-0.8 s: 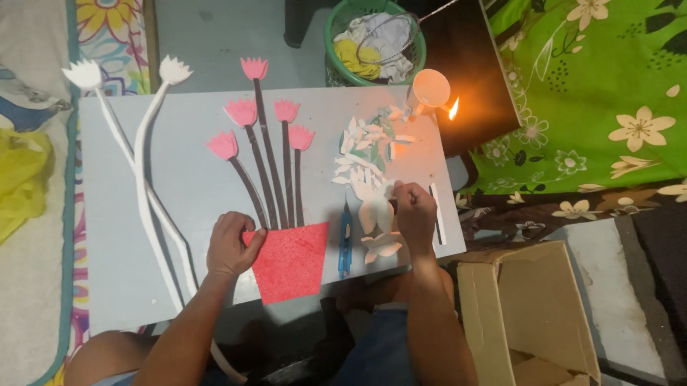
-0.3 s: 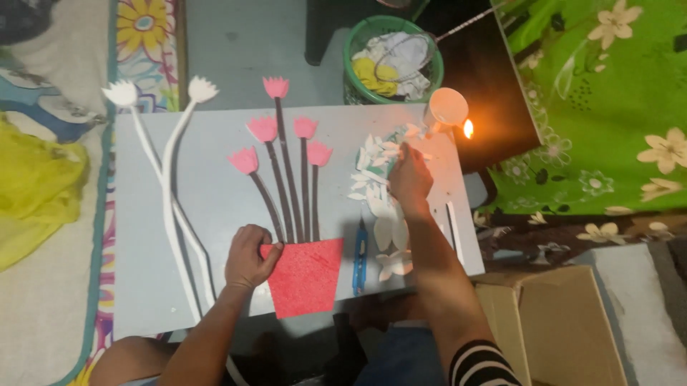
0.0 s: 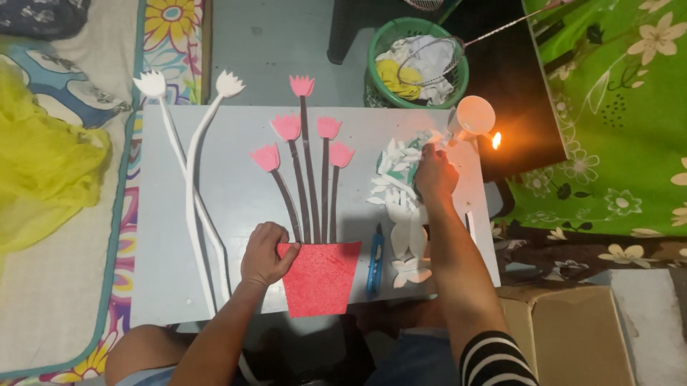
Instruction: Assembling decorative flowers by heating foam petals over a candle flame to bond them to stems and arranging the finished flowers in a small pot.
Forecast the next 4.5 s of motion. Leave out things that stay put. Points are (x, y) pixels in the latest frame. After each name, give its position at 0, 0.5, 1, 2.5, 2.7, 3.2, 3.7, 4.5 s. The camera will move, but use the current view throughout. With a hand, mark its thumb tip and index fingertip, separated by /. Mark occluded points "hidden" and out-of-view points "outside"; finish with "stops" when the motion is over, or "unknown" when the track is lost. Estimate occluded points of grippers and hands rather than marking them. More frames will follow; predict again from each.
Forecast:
small green foam leaf: hidden hidden hidden (339, 204) (343, 204) (326, 142) (321, 127) (318, 123)
left hand: (299, 245)/(285, 244) (299, 245)/(284, 244) (297, 247)/(283, 245) (325, 205)/(319, 202) (277, 207)/(272, 205) (277, 215)/(269, 210) stops
right hand: (425, 161)/(424, 154) (427, 173)/(435, 155) (391, 194)/(402, 169) (339, 214)/(339, 195) (342, 211)/(343, 193) (331, 148)/(325, 135) (329, 131)/(320, 120) (321, 130)/(316, 118)

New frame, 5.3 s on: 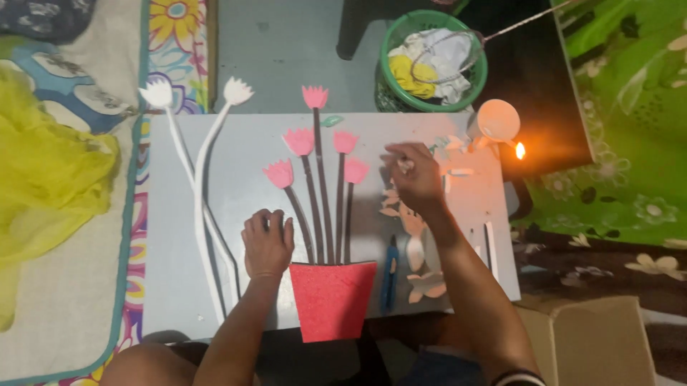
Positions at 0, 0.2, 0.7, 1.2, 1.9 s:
blue utility knife: (390, 274) (390, 274) (390, 274) (391, 280) (403, 226)
left hand: (291, 220)/(280, 216) (285, 219)/(275, 215) (289, 219)/(278, 216) (278, 208)/(277, 211) (324, 124)/(321, 121)
right hand: (387, 163)/(386, 146) (436, 215)/(434, 209) (385, 262)/(393, 266) (388, 259)/(397, 259) (393, 217)/(402, 200)

